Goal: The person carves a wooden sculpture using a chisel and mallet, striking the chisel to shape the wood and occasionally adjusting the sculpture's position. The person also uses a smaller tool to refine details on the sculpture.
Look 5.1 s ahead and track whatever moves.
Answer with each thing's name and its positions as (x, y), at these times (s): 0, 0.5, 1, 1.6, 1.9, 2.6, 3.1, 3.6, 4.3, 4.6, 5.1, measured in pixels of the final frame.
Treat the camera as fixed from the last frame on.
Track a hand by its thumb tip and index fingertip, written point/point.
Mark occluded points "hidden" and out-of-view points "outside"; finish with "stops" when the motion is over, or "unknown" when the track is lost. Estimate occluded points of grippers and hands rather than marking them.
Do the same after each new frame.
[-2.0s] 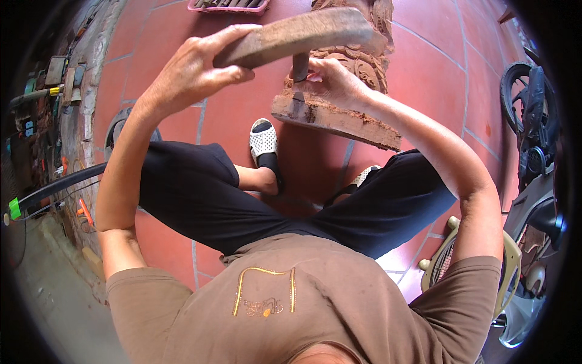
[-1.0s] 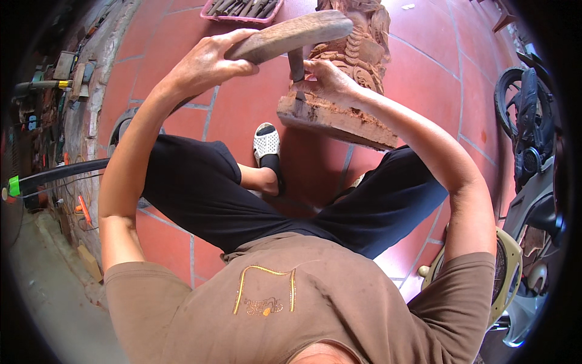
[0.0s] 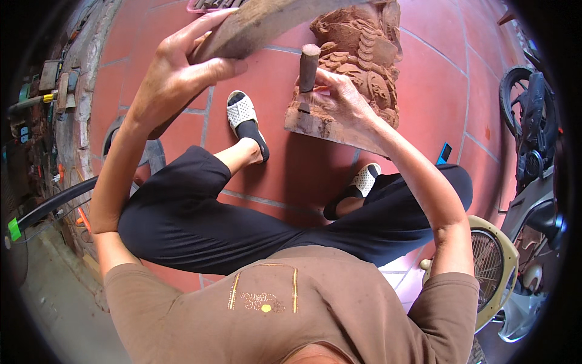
long wooden mallet stick: (223, 44) (221, 55) (212, 47) (255, 49) (248, 34) (229, 40) (231, 37) (257, 50) (250, 41) (245, 41) (235, 37)
dark-handled chisel: (307, 78) (305, 79) (338, 49) (314, 68) (315, 63) (345, 59) (327, 63) (323, 68) (317, 66) (324, 57) (320, 63)
left hand: (239, 69)/(241, 18) (224, 83)/(233, 34) (222, 67)/(223, 25) (255, 70)/(261, 26) (260, 61)/(265, 15) (241, 61)/(242, 19) (243, 58)/(243, 16) (258, 73)/(261, 28) (254, 67)/(256, 16) (250, 69)/(251, 17) (242, 68)/(247, 19)
right hand: (302, 100)/(301, 85) (299, 101)/(299, 89) (323, 66)/(321, 57) (309, 75)/(306, 68) (308, 77)/(306, 70) (341, 60)/(337, 57) (322, 69)/(319, 56) (324, 78)/(308, 60) (319, 76)/(305, 62) (323, 69)/(310, 56) (320, 75)/(309, 60)

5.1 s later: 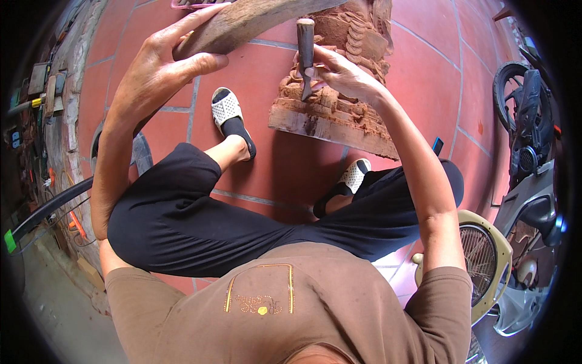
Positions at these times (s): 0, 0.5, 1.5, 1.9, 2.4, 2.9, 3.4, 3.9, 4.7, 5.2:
long wooden mallet stick: (214, 35) (234, 41) (209, 32) (209, 22) (210, 28) (216, 29) (224, 31) (208, 23) (224, 32) (202, 27)
dark-handled chisel: (306, 58) (303, 61) (306, 45) (307, 43) (332, 36) (307, 38) (302, 39) (338, 28) (303, 39) (299, 37)
left hand: (221, 67)/(226, 14) (227, 64)/(230, 17) (227, 62)/(223, 10) (226, 52)/(223, 0) (227, 53)/(221, 5) (231, 56)/(228, 3) (229, 51)/(223, 4) (228, 48)/(222, 1) (229, 55)/(225, 5) (224, 41)/outside
right hand: (307, 70)/(294, 55) (303, 69)/(296, 60) (302, 58)/(304, 43) (303, 56)/(305, 42) (325, 35)/(327, 33) (303, 48)/(310, 35) (299, 48)/(306, 35) (325, 34)/(330, 27) (299, 51)/(303, 37) (296, 51)/(301, 37)

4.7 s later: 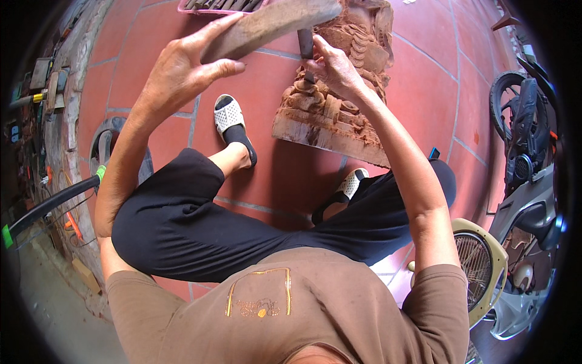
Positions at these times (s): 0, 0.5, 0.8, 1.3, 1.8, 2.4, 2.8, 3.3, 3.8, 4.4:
long wooden mallet stick: (235, 42) (213, 35) (238, 45) (239, 44) (249, 42) (277, 30) (299, 5) (296, 19) outside (296, 24)
dark-handled chisel: (307, 51) (304, 49) (319, 48) (330, 41) (345, 48) (345, 50) (341, 48) (335, 54) (363, 52) (345, 58)
left hand: (239, 65)/(236, 15) (235, 51)/(228, 7) (242, 68)/(241, 21) (247, 69)/(246, 19) (262, 66)/(259, 15) (283, 53)/(287, 10) (302, 29)/outside (292, 31)/outside (303, 13)/outside (291, 45)/(308, 6)
right hand: (303, 62)/(308, 49) (301, 62)/(305, 49) (312, 52)/(314, 47) (323, 46)/(329, 39) (336, 50)/(340, 47) (336, 49)/(339, 47) (331, 56)/(337, 52) (323, 60)/(333, 57) (352, 51)/(354, 49) (332, 64)/(336, 57)

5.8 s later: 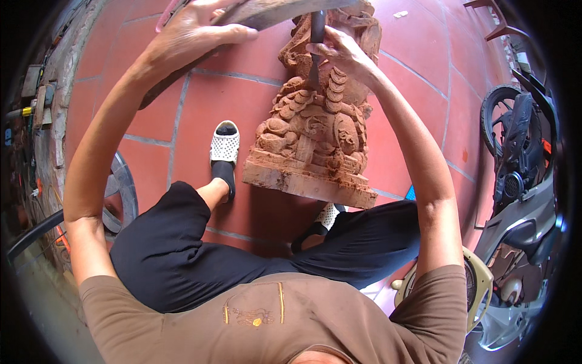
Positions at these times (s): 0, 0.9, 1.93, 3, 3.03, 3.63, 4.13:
long wooden mallet stick: (235, 20) (214, 51) (220, 58) (213, 58) (216, 60) (223, 57) (206, 69)
dark-handled chisel: (316, 44) (306, 49) (349, 40) (323, 107) (323, 110) (334, 29) (292, 37)
left hand: (259, 34)/outside (242, 51)/(238, 11) (239, 58)/(232, 22) (231, 68)/(224, 31) (232, 67)/(225, 31) (238, 66)/(231, 30) (223, 52)/(214, 31)
right hand: (307, 48)/(310, 40) (298, 56)/(302, 53) (335, 47)/(337, 35) (331, 110)/(312, 93) (332, 104)/(315, 88) (328, 36)/(325, 19) (297, 50)/(292, 37)

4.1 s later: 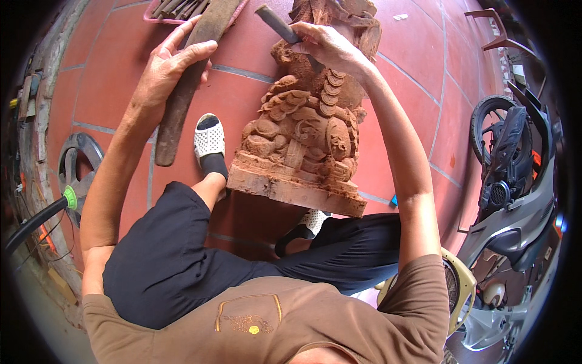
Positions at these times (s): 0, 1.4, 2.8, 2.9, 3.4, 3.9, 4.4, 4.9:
long wooden mallet stick: (193, 66) (221, 93) (220, 83) (220, 85) (220, 84) (220, 85) (206, 73) (220, 65)
dark-handled chisel: (287, 34) (280, 51) (287, 37) (284, 37) (285, 41) (285, 42) (353, 9) (375, 13)
left hand: (212, 48)/(205, 23) (234, 76)/(225, 62) (236, 65)/(224, 46) (237, 70)/(226, 50) (238, 72)/(224, 52) (237, 74)/(225, 54) (223, 54)/(214, 38) (237, 59)/(226, 40)
right hand: (292, 47)/(288, 33) (288, 61)/(282, 49) (293, 45)/(285, 32) (291, 47)/(283, 35) (293, 53)/(284, 38) (295, 52)/(287, 41) (346, 6)/outside (366, 13)/(365, 6)

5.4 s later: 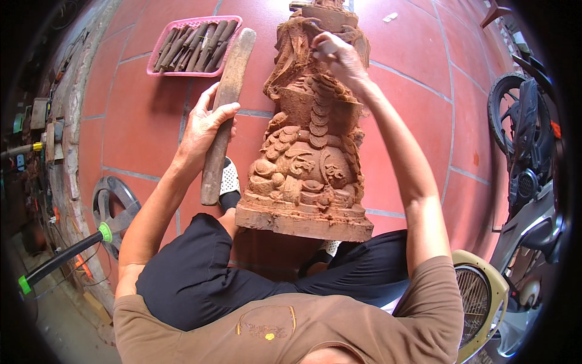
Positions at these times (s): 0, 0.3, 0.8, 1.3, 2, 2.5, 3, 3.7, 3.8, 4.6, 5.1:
long wooden mallet stick: (225, 111) (221, 107) (216, 115) (221, 114) (312, 12) (313, 40) (347, 31) (358, 23) (325, 31) (353, 13) (324, 20)
dark-handled chisel: (316, 32) (346, 39) (351, 59) (355, 48) (346, 53) (332, 57) (347, 54) (348, 49) (341, 48) stops
left hand: (238, 106)/(227, 86) (234, 102)/(224, 82) (230, 109)/(220, 89) (235, 108)/(226, 86) (307, 37)/outside (323, 56)/(346, 27) (347, 52)/(372, 20) (361, 37)/(386, 8) (331, 45)/(354, 25) (356, 28)/(375, 5) (348, 32)/(367, 20)
right hand: (316, 55)/(314, 45) (330, 43)/(329, 37) (330, 75)/(325, 65) (348, 43)/(353, 42) (330, 52)/(338, 51) (328, 51)/(333, 51) (334, 52)/(339, 52) (334, 46)/(341, 47) (330, 44)/(337, 44) (336, 39)/(341, 38) (337, 39)/(342, 39)

